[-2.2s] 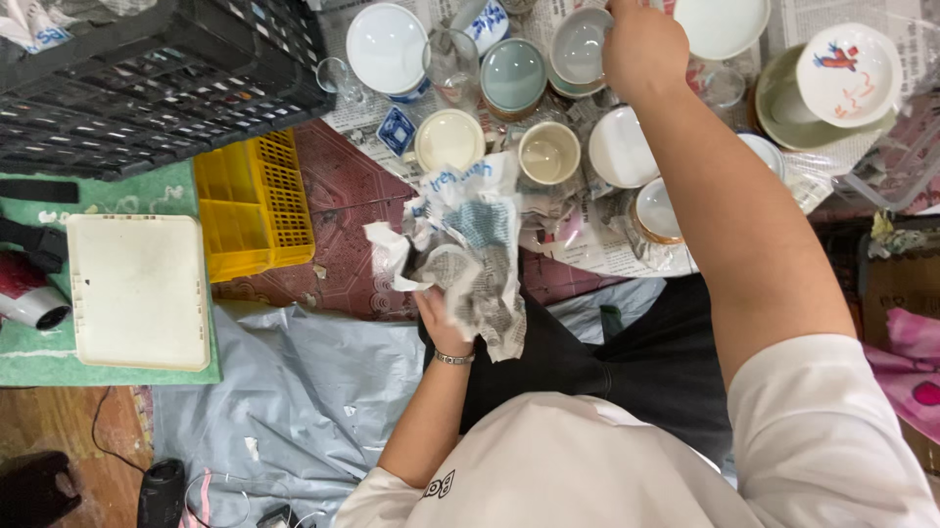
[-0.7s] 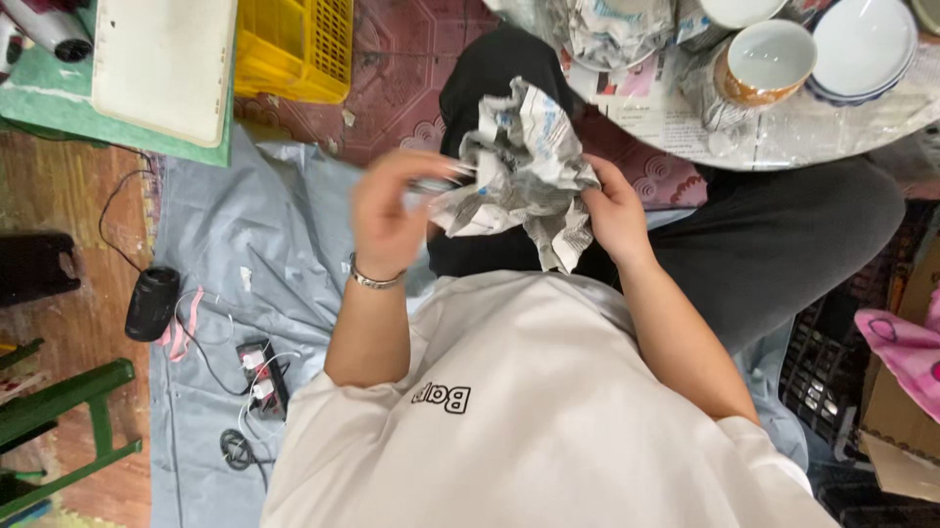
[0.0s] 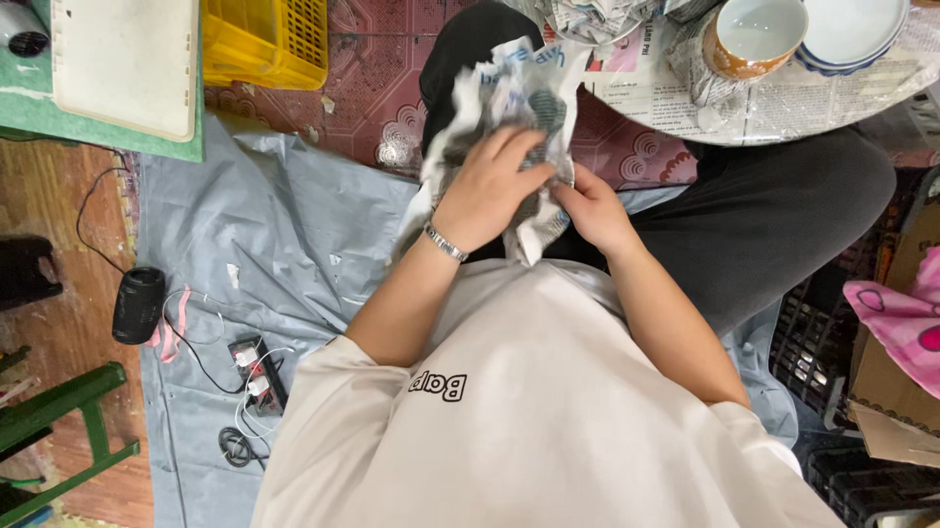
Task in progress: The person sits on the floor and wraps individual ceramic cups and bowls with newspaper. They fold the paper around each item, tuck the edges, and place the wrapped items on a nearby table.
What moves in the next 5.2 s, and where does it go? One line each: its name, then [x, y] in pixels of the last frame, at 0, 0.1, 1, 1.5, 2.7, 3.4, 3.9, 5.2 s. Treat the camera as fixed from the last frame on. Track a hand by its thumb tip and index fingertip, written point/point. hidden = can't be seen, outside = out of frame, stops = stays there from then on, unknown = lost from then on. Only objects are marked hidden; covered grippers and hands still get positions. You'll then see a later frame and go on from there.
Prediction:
left hand: [533, 193]/[548, 168] [532, 190]/[543, 137] [505, 189]/[454, 112] [503, 195]/[482, 109] [454, 118]/[452, 81] [452, 134]/[447, 87] [492, 171]/[506, 139] [485, 194]/[507, 139]
right hand: [553, 186]/[546, 162] [559, 176]/[570, 141] [540, 158]/[587, 109] [570, 155]/[571, 141] [524, 160]/[522, 139] [532, 146]/[533, 136] [535, 137]/[541, 126] [556, 177]/[570, 174]

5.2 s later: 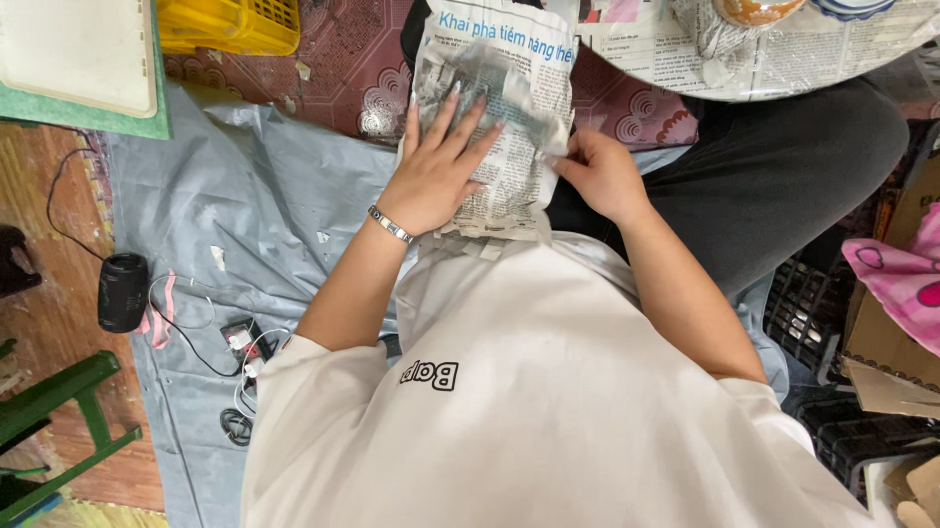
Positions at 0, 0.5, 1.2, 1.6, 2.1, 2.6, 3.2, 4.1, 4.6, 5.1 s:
newspaper sheets with blue headlines: [492, 120] [493, 121] [494, 116] [494, 109] [486, 104] [478, 115] [477, 119] [477, 161] [497, 168] [479, 162]
left hand: [477, 184]/[498, 126] [522, 198]/[516, 109] [510, 202]/[478, 127] [510, 216]/[478, 147] [511, 215]/[474, 146] [375, 139]/[421, 103] [418, 165]/[428, 154] [430, 213]/[448, 210] [443, 205]/[441, 204] [428, 178]/[381, 142]
right hand: [551, 164]/[565, 160] [536, 169]/[543, 151] [494, 127]/[482, 76] [473, 64]/[457, 21] [545, 121]/[527, 79] [534, 201]/[493, 186] [552, 170]/[517, 159] [544, 207]/[529, 206] [560, 167]/[550, 170] [539, 146]/[536, 147]

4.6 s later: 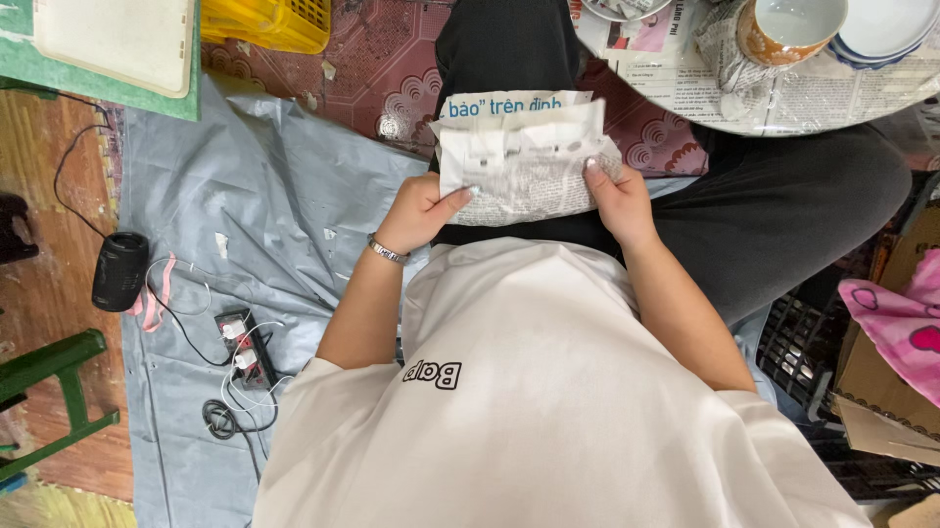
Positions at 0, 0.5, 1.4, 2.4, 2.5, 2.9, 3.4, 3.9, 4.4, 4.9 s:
newspaper sheets with blue headlines: [524, 164] [509, 156] [515, 149] [513, 142] [510, 141] [503, 145] [511, 136] [513, 118] [521, 160] [508, 179]
left hand: [468, 196]/[466, 195] [461, 166]/[419, 126] [548, 186]/[542, 123] [534, 170]/[517, 109] [527, 169]/[513, 110] [493, 204]/[463, 124] [476, 170]/[427, 129] [499, 205]/[467, 160] [466, 201]/[495, 189] [470, 212]/[485, 197]
right hand: [587, 169]/[575, 172] [568, 146]/[564, 148] [562, 109]/[562, 108] [519, 209]/[517, 169] [504, 222]/[495, 169] [527, 202]/[527, 133] [503, 204]/[484, 183] [533, 173]/[509, 148] [563, 170]/[559, 171] [556, 196]/[534, 177]

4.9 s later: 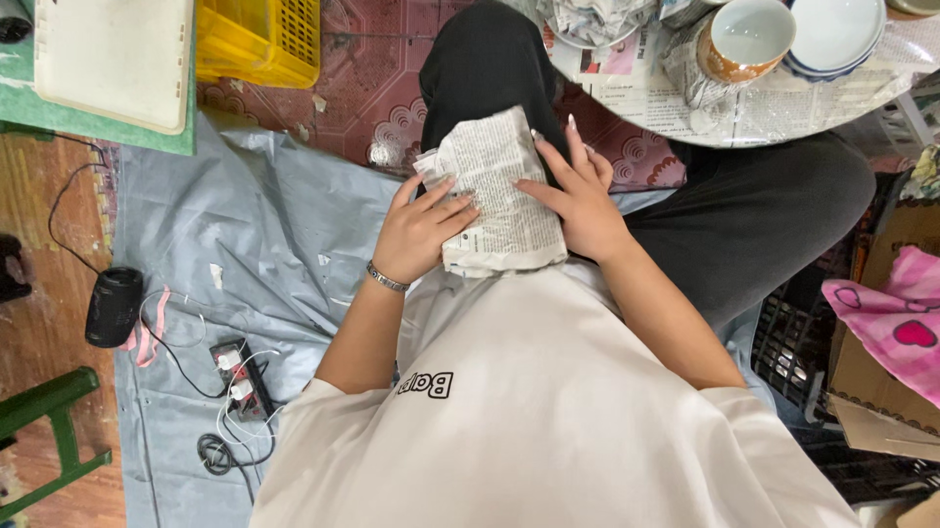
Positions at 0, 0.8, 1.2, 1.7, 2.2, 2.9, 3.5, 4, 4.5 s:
newspaper sheets with blue headlines: [495, 194] [489, 177] [484, 156] [492, 150] [491, 157] [463, 147] [470, 158] [502, 181] [503, 166]
left hand: [461, 226]/[474, 211] [461, 178]/[446, 188] [519, 188]/[506, 142] [514, 170]/[498, 116] [516, 188]/[480, 141] [522, 221]/[480, 148] [502, 203]/[478, 137] [454, 175]/[440, 141] [438, 169]/[445, 161]
right hand: [541, 208]/[520, 191] [519, 171]/[541, 174] [522, 143]/[538, 142] [528, 161]/[530, 177] [570, 150]/[552, 136] [508, 181]/[505, 151] [509, 190]/[514, 169] [552, 204]/[542, 196] [542, 213]/[533, 193]

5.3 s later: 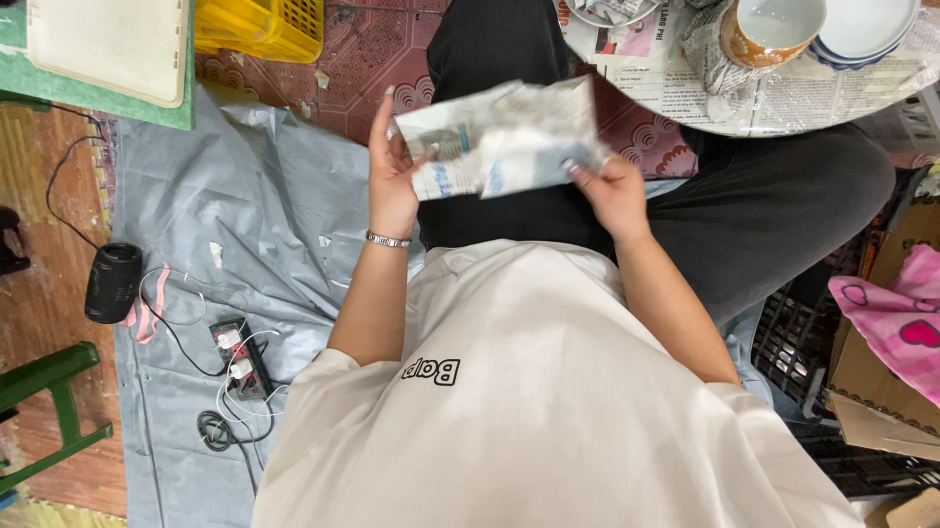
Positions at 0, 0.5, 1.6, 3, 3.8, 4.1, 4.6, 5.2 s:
newspaper sheets with blue headlines: [502, 139] [552, 158] [520, 188] [513, 153] [517, 137] [524, 136] [493, 156] [520, 165]
left hand: [438, 158]/[390, 99] [443, 144]/[402, 90] [470, 213]/[519, 178] [520, 195]/[518, 148] [515, 179]/[501, 130] [516, 199]/[519, 156] [489, 204]/[479, 166] [512, 177]/[492, 121]
right hand: [572, 172]/[571, 160] [617, 204]/[615, 165] [566, 219]/[565, 212] [550, 144]/[570, 147] [530, 183]/[531, 178] [553, 155]/[553, 142] [529, 187]/[498, 153] [533, 174]/[536, 153]

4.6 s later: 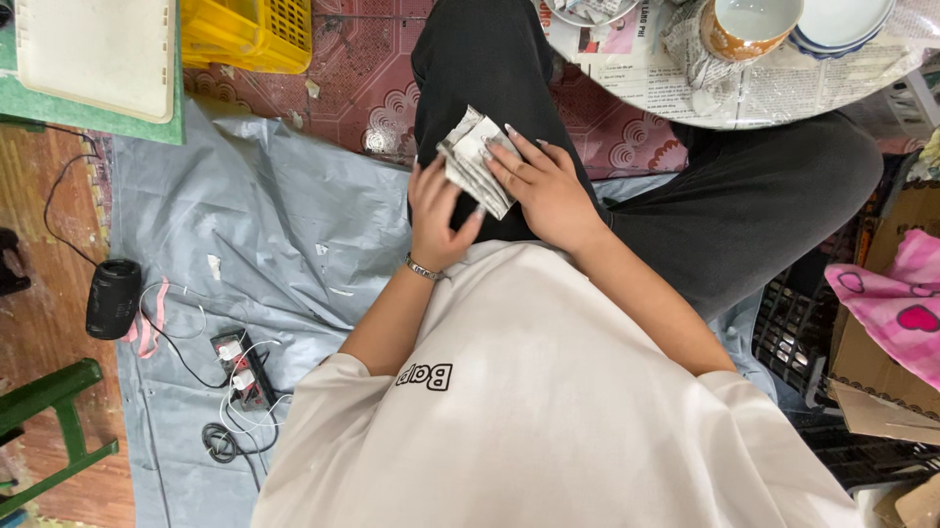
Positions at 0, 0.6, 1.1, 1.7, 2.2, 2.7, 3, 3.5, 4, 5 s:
newspaper sheets with blue headlines: [480, 161] [507, 169] [529, 182] [520, 171] [530, 165] [551, 152] [557, 142] [625, 142] [552, 158] [554, 167]
left hand: [479, 209]/[468, 172] [500, 181]/[477, 128] [510, 190]/[519, 161] [481, 172]/[500, 158] [491, 171]/[505, 156] [511, 182]/[500, 184] [493, 170]/[501, 157] [452, 150]/[464, 141] [497, 172]/[501, 145] [521, 180]/[488, 113]
right hand: [518, 190]/[485, 158] [521, 177]/[523, 156] [551, 198]/[552, 166] [572, 188]/[565, 154] [559, 182]/[545, 173] [581, 170]/[562, 156] [596, 163]/[578, 144] [650, 162]/[637, 133] [572, 177]/[575, 170] [589, 179]/[591, 162]

